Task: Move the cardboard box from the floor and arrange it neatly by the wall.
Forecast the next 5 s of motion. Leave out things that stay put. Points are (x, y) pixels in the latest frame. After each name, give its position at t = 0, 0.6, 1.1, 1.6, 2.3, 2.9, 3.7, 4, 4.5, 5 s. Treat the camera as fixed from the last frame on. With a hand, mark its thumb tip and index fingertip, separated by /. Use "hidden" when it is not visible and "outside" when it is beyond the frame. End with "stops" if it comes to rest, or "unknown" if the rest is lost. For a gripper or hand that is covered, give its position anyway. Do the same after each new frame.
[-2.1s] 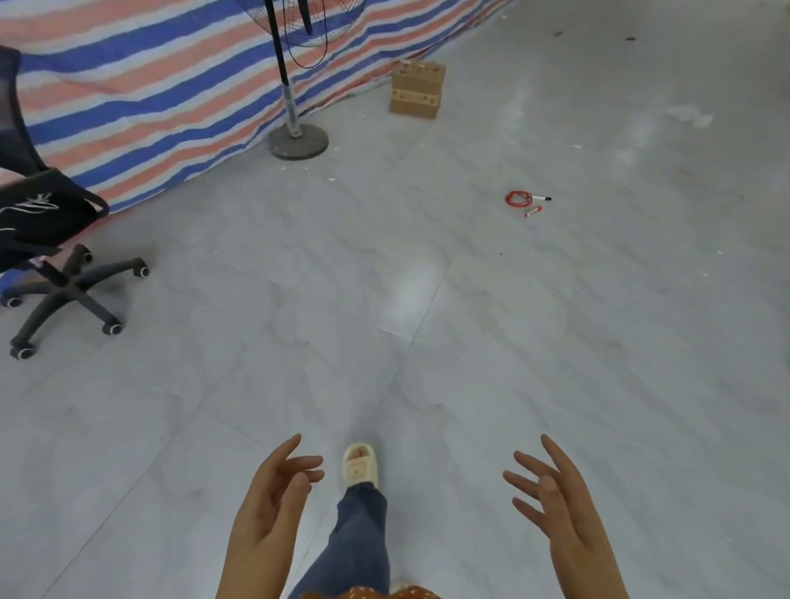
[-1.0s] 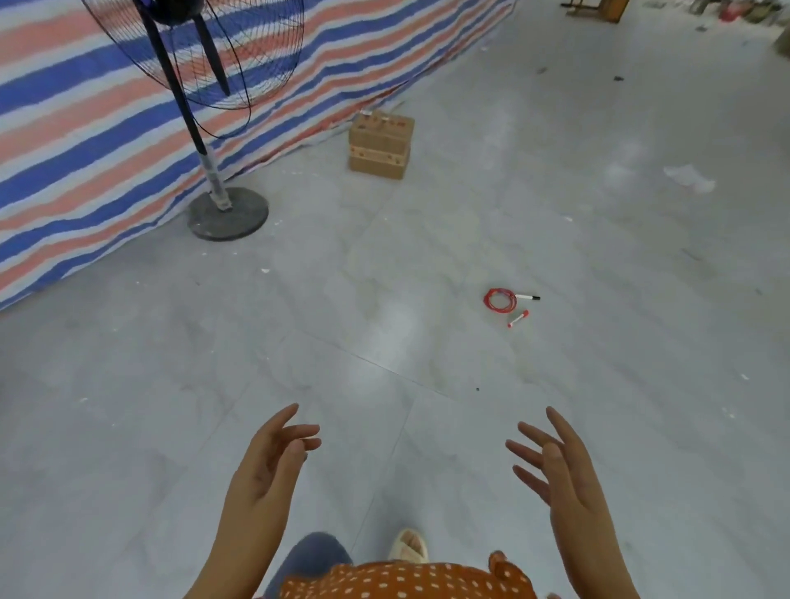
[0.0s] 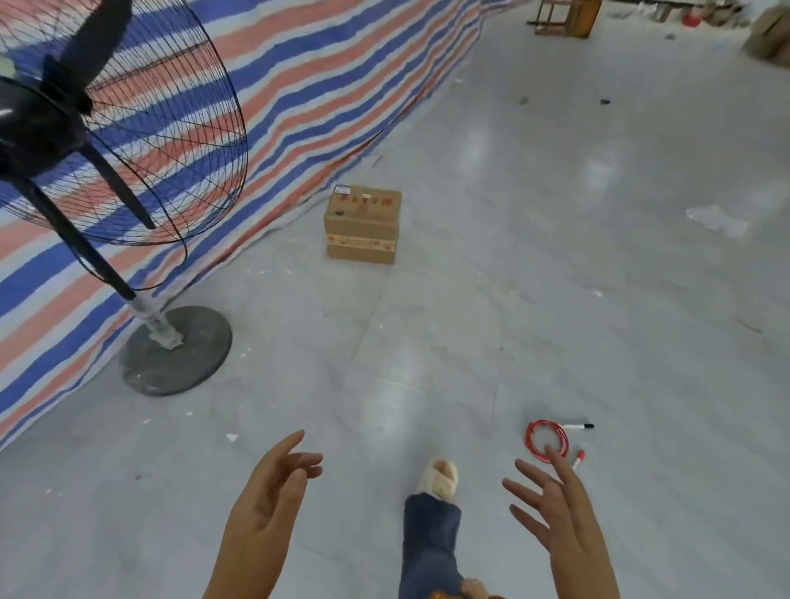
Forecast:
cardboard box with red Chinese lettering: (363, 222) (363, 222) (363, 222) (363, 222) (363, 222) (363, 222) (362, 185) (347, 140) (359, 98) (398, 96)
left hand: (293, 473)/(308, 439) (369, 220)/(373, 205) (375, 98)/(374, 98) (393, 84)/(386, 83) (384, 110)/(381, 107) (384, 212)/(379, 225) (372, 178)/(366, 177) (365, 123)/(359, 128) (397, 67)/(393, 62) (456, 56)/(453, 64)
right hand: (540, 480)/(534, 447) (505, 199)/(500, 191) (461, 96)/(460, 98) (467, 69)/(460, 74) (413, 68)/(406, 76) (386, 180)/(384, 185) (373, 149)/(370, 154) (366, 98)/(360, 103) (370, 47)/(361, 53) (379, 42)/(377, 42)

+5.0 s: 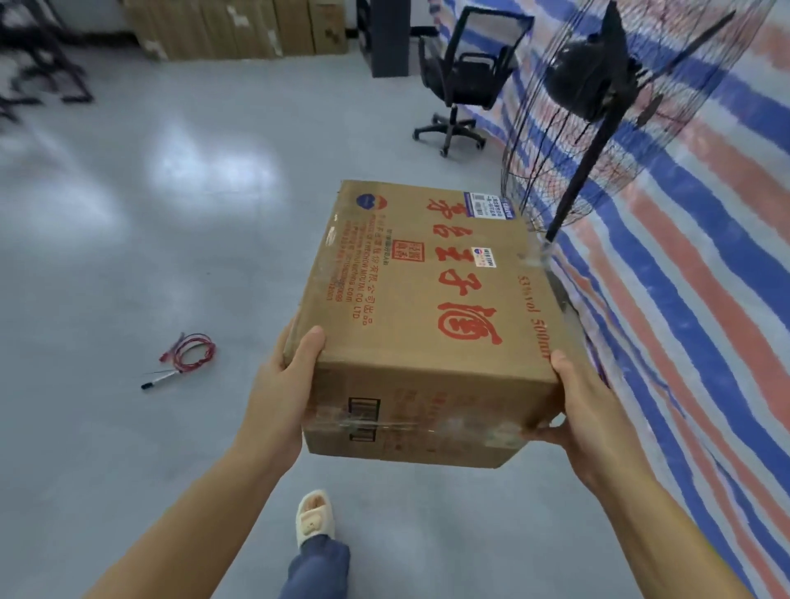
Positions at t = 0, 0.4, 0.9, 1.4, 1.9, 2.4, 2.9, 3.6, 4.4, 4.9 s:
cardboard box with red Chinese lettering: (430, 321) (337, 216) (299, 128) (320, 50) (319, 12) outside outside outside outside outside
left hand: (316, 327)/(318, 309) (228, 209)/(235, 203) (212, 100)/(218, 94) (262, 33)/(265, 30) outside outside outside outside outside outside
right hand: (559, 345)/(554, 329) (429, 214)/(427, 205) (365, 113)/(358, 107) (372, 33)/(367, 27) outside outside outside outside outside outside

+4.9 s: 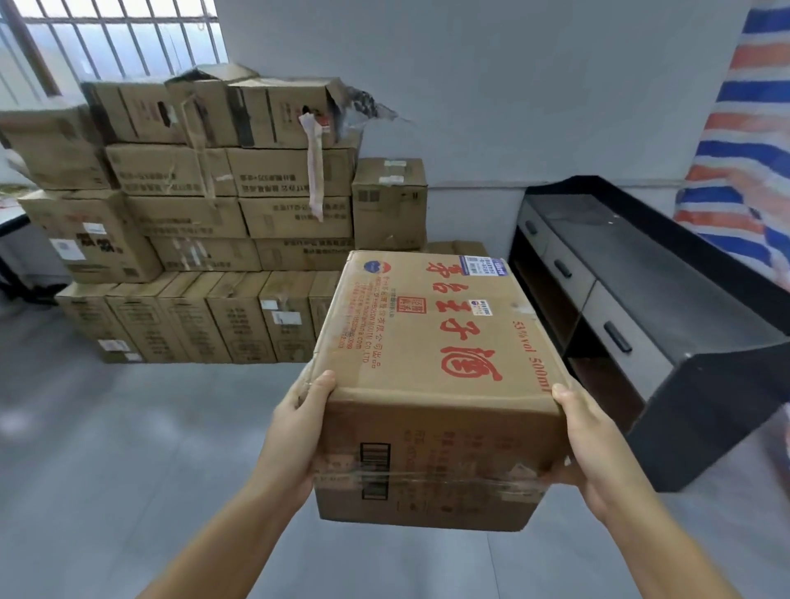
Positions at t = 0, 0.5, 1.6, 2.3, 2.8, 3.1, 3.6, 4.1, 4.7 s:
cardboard box with red Chinese lettering: (438, 385) (441, 257) (397, 140) (395, 130) (394, 131) (394, 131) (394, 141) stops
left hand: (326, 372)/(338, 357) (382, 228)/(384, 218) (358, 105)/(359, 108) (360, 98)/(359, 102) (359, 100)/(357, 103) (361, 101)/(358, 104) (349, 134)/(350, 130) (328, 209)/(329, 206) (373, 237)/(380, 233)
right hand: (559, 384)/(544, 370) (504, 226)/(496, 219) (431, 111)/(429, 118) (426, 103)/(423, 109) (426, 108)/(422, 112) (426, 104)/(423, 112) (401, 135)/(406, 127) (394, 204)/(400, 203) (444, 259)/(448, 253)

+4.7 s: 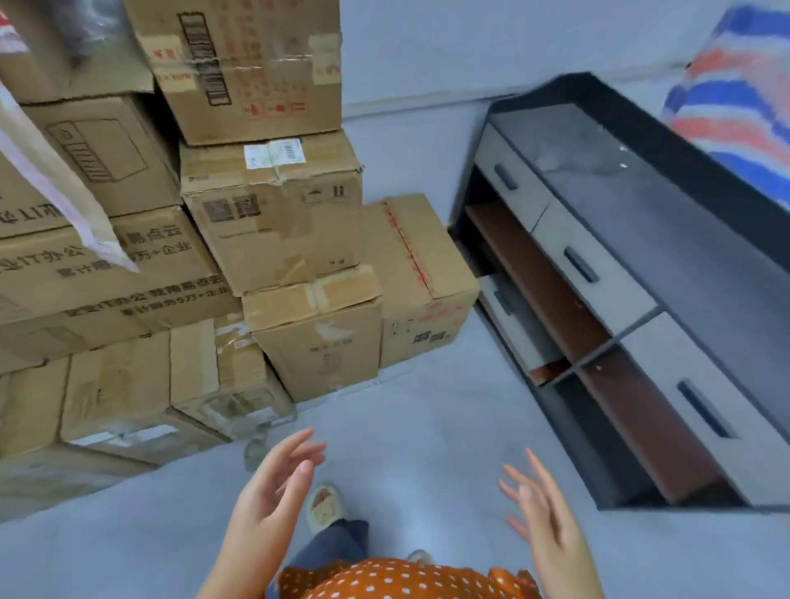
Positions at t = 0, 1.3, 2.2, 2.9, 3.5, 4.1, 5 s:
left hand: (310, 464)/(324, 439) outside unknown

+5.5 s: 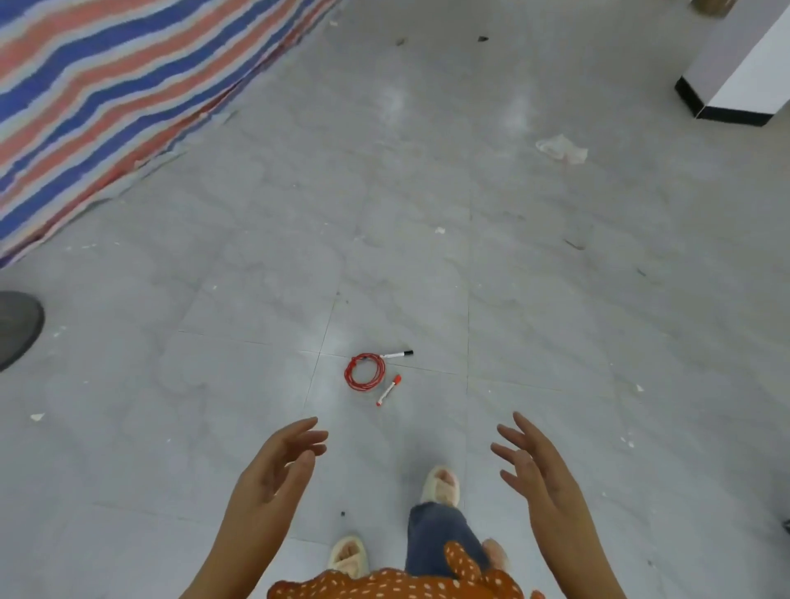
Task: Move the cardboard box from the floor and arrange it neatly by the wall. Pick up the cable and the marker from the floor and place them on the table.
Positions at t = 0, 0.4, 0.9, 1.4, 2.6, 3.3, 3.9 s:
coiled red cable: (364, 372) (364, 372) (364, 372) (365, 374) (336, 335) (260, 310) (345, 586)
white marker with black cap: (396, 354) (396, 354) (396, 354) (396, 354) (394, 319) (379, 273) (361, 327)
white marker with red cap: (389, 390) (389, 390) (389, 390) (384, 396) (400, 316) (396, 262) (378, 307)
left hand: (309, 451)/(324, 423) (375, 308)/(375, 292) (375, 352)/(374, 346) (353, 391)/(362, 379) (338, 346)/(342, 344) (281, 317)/(289, 314) (388, 559)/(392, 533)
right hand: (512, 444)/(503, 413) (488, 267)/(476, 260) (406, 330)/(400, 326) (396, 395)/(389, 390) (405, 317)/(398, 316) (392, 271)/(382, 267) (383, 323)/(373, 323)

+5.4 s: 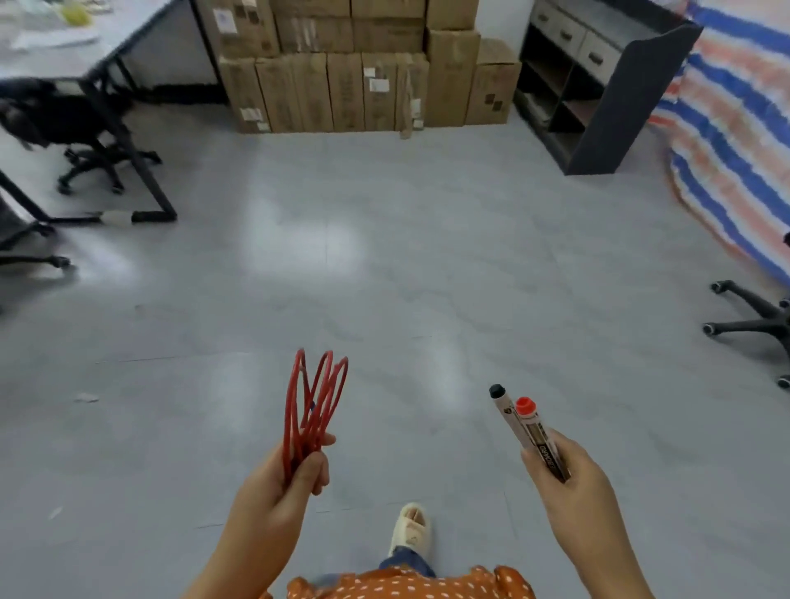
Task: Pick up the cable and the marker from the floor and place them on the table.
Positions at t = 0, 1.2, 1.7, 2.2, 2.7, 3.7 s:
coiled red cable: (311, 408) (378, 115) (379, 77) (306, 33) (264, 18) outside
white marker with black cap: (512, 417) (463, 121) (434, 67) (352, 22) (301, 6) outside
white marker with red cap: (542, 438) (477, 122) (445, 65) (362, 22) (309, 4) outside
left hand: (314, 455)/(335, 450) (385, 131)/(393, 123) (388, 90)/(394, 82) (314, 45)/(319, 39) (273, 26)/(276, 21) outside
right hand: (520, 445)/(515, 430) (470, 130)/(464, 125) (444, 76)/(444, 68) (360, 32)/(355, 21) (309, 13)/(303, 5) outside

